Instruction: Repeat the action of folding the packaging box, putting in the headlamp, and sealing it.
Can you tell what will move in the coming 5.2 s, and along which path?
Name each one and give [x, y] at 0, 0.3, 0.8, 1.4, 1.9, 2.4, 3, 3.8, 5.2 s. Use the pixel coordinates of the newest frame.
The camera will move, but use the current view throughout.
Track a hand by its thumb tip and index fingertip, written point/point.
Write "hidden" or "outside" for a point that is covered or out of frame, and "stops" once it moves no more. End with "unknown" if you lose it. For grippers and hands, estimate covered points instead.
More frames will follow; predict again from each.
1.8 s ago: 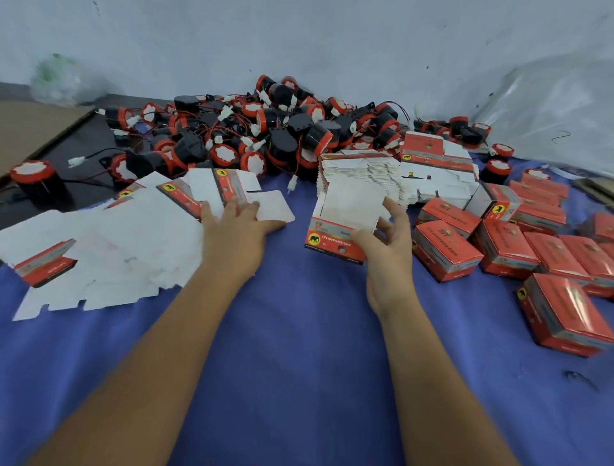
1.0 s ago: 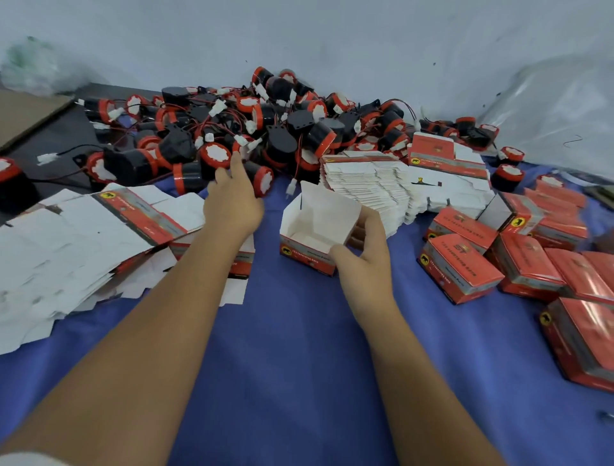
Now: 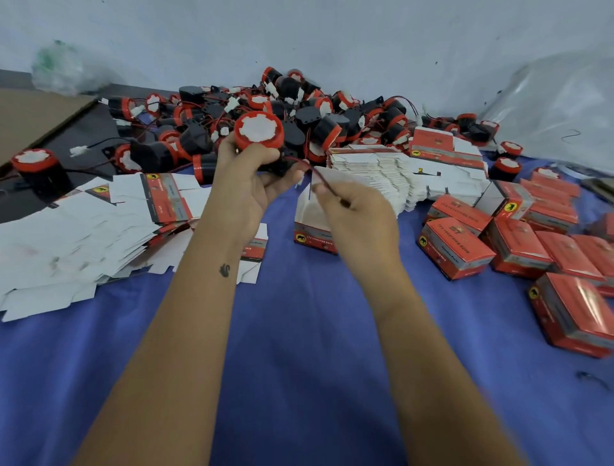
black and red headlamp: [259, 136] [301, 162] [315, 191] [304, 202] [296, 207] [297, 208] [296, 215] [302, 216] hidden
left hand: [272, 153]/[262, 134] [325, 179]/[292, 151] [327, 208]/[307, 170] [319, 209]/[290, 189] [315, 219]/[289, 197] [308, 212]/[269, 166] [303, 206]/[292, 191] [307, 211]/[302, 183] [280, 218]/[303, 203]
right hand: [321, 183]/[314, 207] [373, 153]/[365, 161] [361, 193]/[357, 187] [326, 201]/[326, 180] [326, 220]/[319, 201] [323, 208]/[318, 204] [334, 236]/[340, 255] [324, 216]/[332, 223] [333, 223]/[323, 218]

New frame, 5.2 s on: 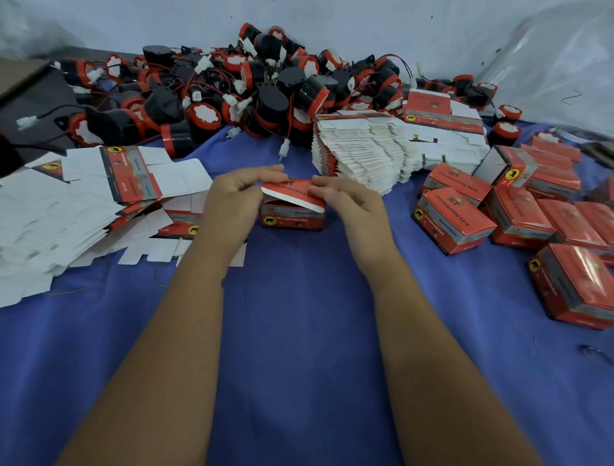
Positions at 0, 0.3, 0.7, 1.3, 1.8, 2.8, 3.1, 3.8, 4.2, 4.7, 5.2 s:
red and white packaging box: [294, 204] [295, 202] [297, 205] [297, 198] [296, 198] [396, 213] [486, 214] [526, 220] stops
thick stack of flat box blanks: [362, 151] [362, 151] [362, 151] [362, 151] [362, 151] [362, 151] [362, 151] [372, 145] [403, 153] [457, 173] [448, 146]
heap of black and red headlamps: [249, 91] [249, 91] [249, 91] [249, 91] [249, 91] [249, 91] [249, 91] [249, 91] [249, 91] [249, 91] [269, 87]
left hand: [263, 193]/[288, 174] [289, 204]/[289, 175] [284, 188]/[288, 170] [281, 194]/[288, 171] [278, 205]/[289, 178] [368, 214]/[381, 200] [395, 249]/[395, 223] [309, 199]/[319, 180] [283, 193]/[297, 177] [248, 101]/[257, 96] [225, 49]/[205, 52]
right hand: [321, 197]/[311, 191] [303, 208]/[305, 184] [309, 192]/[308, 177] [323, 194]/[324, 172] [316, 207]/[320, 199] [379, 224]/[406, 209] [466, 218]/[493, 222] [332, 152]/[324, 130] [344, 175]/[342, 168] [355, 119]/[350, 123] [334, 50]/[354, 72]

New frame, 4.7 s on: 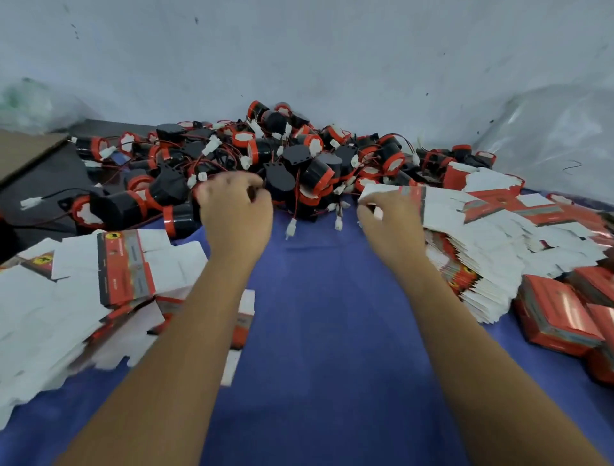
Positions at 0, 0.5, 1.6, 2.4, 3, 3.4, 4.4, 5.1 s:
thick stack of flat box blanks: [470, 255] [456, 223] [476, 259] [487, 281] stops
heap of black and red headlamps: [264, 165] [274, 165] [269, 194] stops
red and white packaging box: hidden hidden [453, 231] [339, 245] [325, 284] [311, 277] [340, 284] [338, 295]
left hand: [252, 189]/[261, 183] [233, 133]/[214, 132] [331, 250]/[344, 237] [298, 271]/[300, 236] [319, 256]/[277, 208] [278, 250]/[248, 234] [306, 261]/[287, 208] [306, 262]/[333, 247]
right hand: [361, 203]/[356, 205] [338, 133]/[357, 148] [392, 248]/[423, 222] [388, 262]/[423, 235] [359, 265]/[345, 246] [343, 281]/[339, 285] [352, 283]/[342, 243] [351, 285]/[346, 266]

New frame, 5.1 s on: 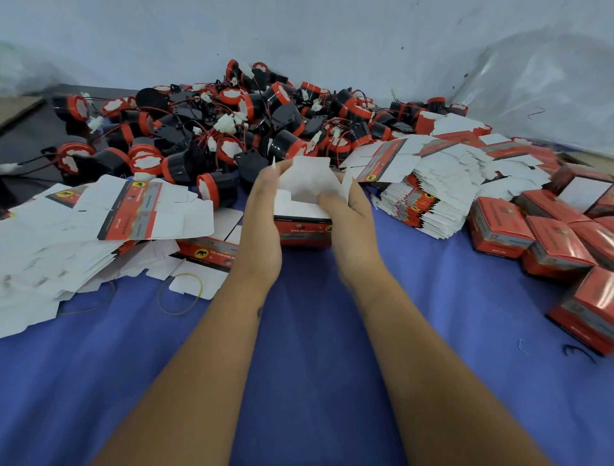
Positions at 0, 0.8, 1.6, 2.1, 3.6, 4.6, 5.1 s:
red and white packaging box: [307, 204] [309, 204] [309, 220] [303, 201] [298, 171] [279, 174] [288, 183]
black and red headlamp: [330, 178] [330, 178] [330, 178] [330, 178] [330, 178] [358, 166] [296, 188]
left hand: [276, 171]/[301, 161] [291, 194]/[297, 160] [292, 198]/[308, 193] [290, 195]/[293, 159] [310, 203]/[281, 172] [298, 202]/[259, 180] [298, 215]/[287, 191]
right hand: [319, 199]/[312, 177] [324, 176]/[307, 178] [313, 200]/[308, 192] [353, 170]/[324, 184] [352, 183]/[353, 168] [338, 182]/[375, 151] [296, 211]/[296, 169]

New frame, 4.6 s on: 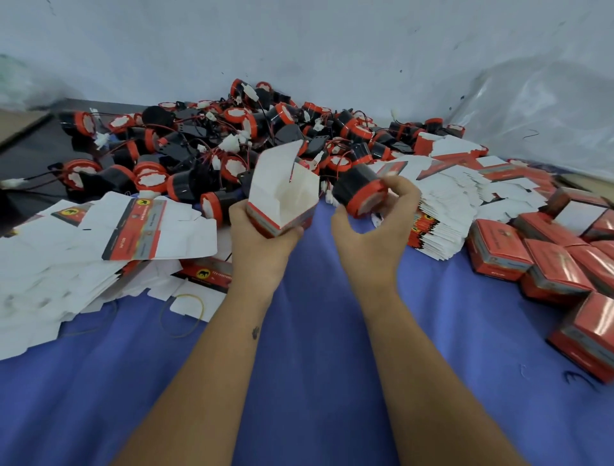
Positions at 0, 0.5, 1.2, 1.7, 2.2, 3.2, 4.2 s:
red and white packaging box: [282, 195] [291, 204] [307, 230] [319, 236] [315, 236] [313, 234] [309, 240]
black and red headlamp: [361, 190] [299, 211] [298, 234] [305, 238] [303, 237] [298, 235] [306, 234]
left hand: [300, 223]/[263, 200] [300, 235]/[290, 212] [312, 249]/[304, 213] [322, 227]/[303, 206] [301, 241]/[297, 216] [310, 214]/[302, 205] [291, 227]/[300, 209]
right hand: [340, 205]/[377, 176] [299, 232]/[299, 192] [332, 209]/[331, 220] [365, 188]/[359, 181] [291, 220]/[288, 223] [322, 234]/[316, 232] [326, 225]/[321, 210]

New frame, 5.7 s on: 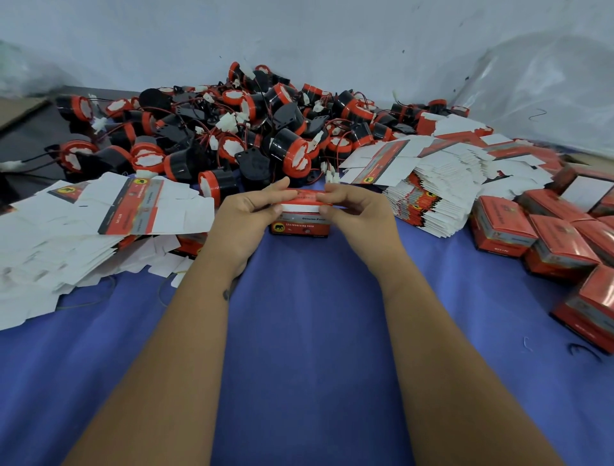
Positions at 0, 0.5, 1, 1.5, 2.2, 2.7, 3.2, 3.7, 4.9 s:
red and white packaging box: [301, 213] [303, 211] [344, 223] [506, 233] [475, 254] stops
flat red and white box blank: hidden hidden hidden hidden [337, 152] [303, 186] [290, 163] [312, 189] [317, 161]
flat red and white box blank: hidden hidden hidden hidden [343, 147] [308, 182] [302, 146] [391, 145] [421, 176]
left hand: [282, 208]/[298, 191] [292, 225]/[296, 196] [302, 232]/[305, 202] [319, 237]/[326, 215] [305, 206]/[307, 194] [276, 192]/[282, 187] [289, 193]/[276, 175] [281, 193]/[285, 190] [329, 218]/[294, 172]
right hand: [319, 207]/[318, 199] [321, 217]/[317, 211] [338, 228]/[363, 214] [457, 229]/[471, 200] [367, 180]/[374, 156] [315, 221]/[301, 213] [321, 188]/[353, 159] [394, 184]/[384, 195] [345, 195]/[368, 159]

